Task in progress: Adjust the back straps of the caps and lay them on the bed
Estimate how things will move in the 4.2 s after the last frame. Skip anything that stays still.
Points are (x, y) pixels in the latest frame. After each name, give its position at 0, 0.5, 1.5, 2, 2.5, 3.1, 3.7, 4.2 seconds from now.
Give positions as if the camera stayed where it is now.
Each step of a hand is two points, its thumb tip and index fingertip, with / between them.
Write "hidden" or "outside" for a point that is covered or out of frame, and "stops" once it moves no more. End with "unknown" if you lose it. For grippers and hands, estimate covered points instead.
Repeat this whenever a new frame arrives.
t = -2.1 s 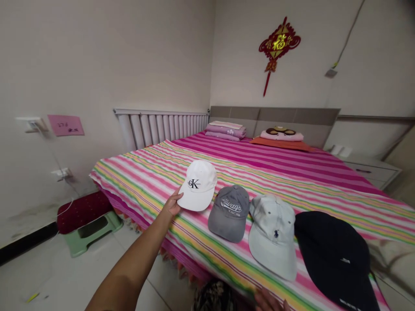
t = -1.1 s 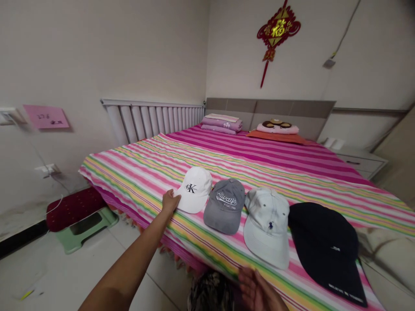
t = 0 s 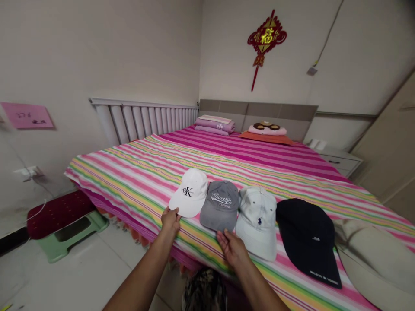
white CK cap: (190, 193) (189, 193) (199, 197) (199, 197) (199, 197) (190, 189) (213, 183) outside
left hand: (178, 209)/(171, 202) (177, 208)/(171, 204) (218, 272)/(217, 251) (223, 266)/(219, 247) (222, 253)/(225, 233) (186, 211)/(187, 214) (203, 223)/(201, 213) (223, 273)/(232, 271)
right hand: (221, 228)/(229, 230) (222, 228)/(229, 233) outside outside outside outside (271, 294)/outside (357, 309)/(344, 287)

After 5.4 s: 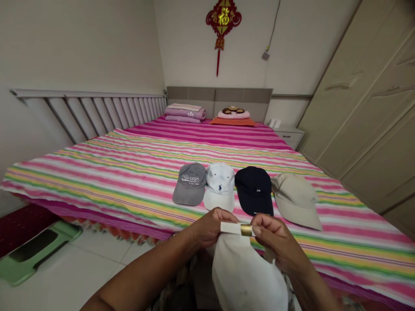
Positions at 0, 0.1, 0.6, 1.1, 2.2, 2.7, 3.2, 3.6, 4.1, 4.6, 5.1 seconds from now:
white CK cap: (248, 272) (244, 272) (224, 256) (193, 248) (165, 187) stops
gray Always cap: (191, 183) (191, 183) (191, 183) (191, 183) (194, 189) (197, 213) (196, 237) (209, 246) (204, 260) (207, 273) (207, 267)
left hand: (240, 228)/(240, 228) (243, 230)/(240, 229) (214, 202)/(215, 205) (169, 215)/(178, 218) (156, 183)/(157, 182) (177, 188)/(194, 199) (208, 225)/(217, 220) (206, 213)/(208, 208) (211, 226)/(213, 202) (215, 233)/(213, 231) (219, 233)/(213, 232)
right hand: (251, 224)/(256, 233) (249, 225)/(254, 234) (264, 211)/(254, 214) (215, 206)/(211, 204) (207, 208)/(208, 204) (217, 246)/(214, 246) (239, 208)/(226, 202) (229, 221)/(235, 223) (221, 227)/(221, 226) (219, 228)/(219, 226) (224, 232)/(220, 234)

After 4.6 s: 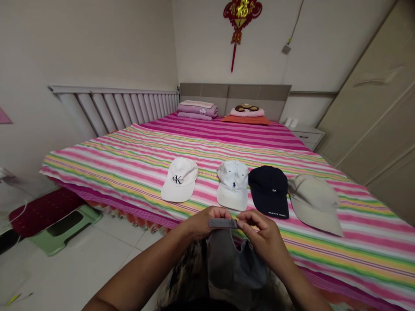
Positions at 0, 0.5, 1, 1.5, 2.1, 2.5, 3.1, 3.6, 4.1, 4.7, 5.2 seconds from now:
gray Always cap: (233, 259) (232, 255) (230, 251) (230, 252) (233, 253) (231, 253) (238, 257) (209, 221) (184, 179) stops
pale blue polo cap: (232, 184) (232, 184) (232, 184) (232, 184) (232, 184) (232, 184) (232, 184) (232, 184) (231, 184) (238, 221) (260, 263)
left hand: (234, 225)/(231, 224) (238, 226)/(231, 225) (235, 223)/(234, 226) (237, 224)/(233, 226) (239, 225)/(235, 226) (239, 222)/(234, 224) (236, 221)/(235, 221) (189, 176)/(189, 179) (179, 152)/(176, 149) (224, 190)/(230, 189) (237, 238)/(262, 221)
right hand: (238, 221)/(238, 220) (243, 226)/(237, 228) (245, 221)/(238, 217) (244, 227)/(234, 218) (245, 223)/(243, 227) (246, 228)/(234, 222) (263, 212)/(260, 217) (235, 196)/(232, 202) (234, 166)/(239, 165) (254, 230)/(249, 224) (266, 220)/(258, 217)

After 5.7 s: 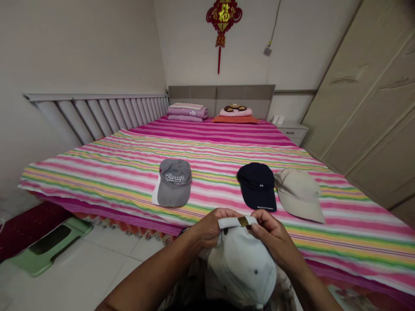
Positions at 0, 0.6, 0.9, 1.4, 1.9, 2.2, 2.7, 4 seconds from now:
pale blue polo cap: (241, 262) (243, 266) (232, 257) (180, 203) (171, 185) (173, 184) (173, 174) (176, 176)
navy cap: (257, 186) (257, 186) (257, 186) (257, 186) (257, 186) (257, 186) (253, 185) (238, 239)
left hand: (242, 224)/(247, 224) (241, 226)/(242, 219) (222, 211)/(225, 204) (174, 165)/(176, 162) unknown
right hand: (250, 224)/(252, 225) (254, 218)/(259, 228) (257, 209)/(262, 218) (217, 162)/(215, 168) (189, 174)/(189, 177) (204, 181)/(204, 185) (260, 175)/(262, 176) (243, 213)/(237, 207)

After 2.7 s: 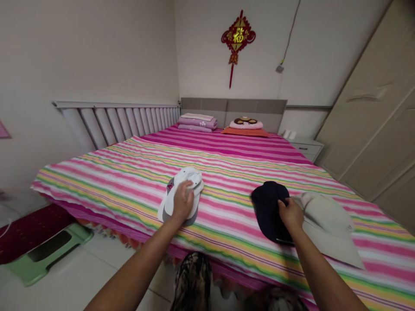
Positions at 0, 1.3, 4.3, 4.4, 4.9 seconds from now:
pale blue polo cap: (184, 190) (191, 198) hidden hidden hidden
navy cap: (272, 210) (265, 292) (206, 191) stops
beige cap: (327, 226) (327, 226) (319, 219) (318, 215) (264, 235)
left hand: (193, 190)/(193, 185) (267, 275)/(279, 262) (196, 225)/(199, 216) (212, 237)/(216, 228) (234, 211)/(241, 204)
right hand: (280, 199)/(281, 199) (272, 257)/(263, 246) (341, 239)/(353, 244) (334, 234)/(346, 238) (290, 276)/(277, 257)

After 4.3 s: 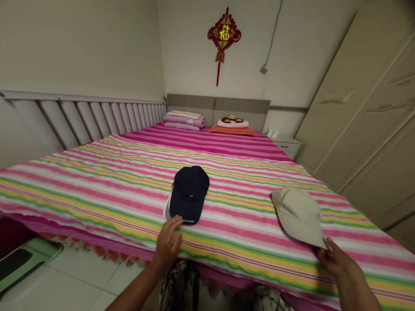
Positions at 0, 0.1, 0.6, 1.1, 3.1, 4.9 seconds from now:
beige cap: (298, 215) (297, 211) (248, 238) outside (186, 196) (187, 195)
left hand: (179, 232)/(182, 222) (196, 243)/(200, 233) (217, 217)/(224, 207) (243, 258)/(242, 254) (173, 162)/(174, 167) unknown
right hand: (317, 232)/(327, 236) (311, 228)/(321, 231) (273, 277)/(261, 257) (266, 262)/(258, 261) unknown

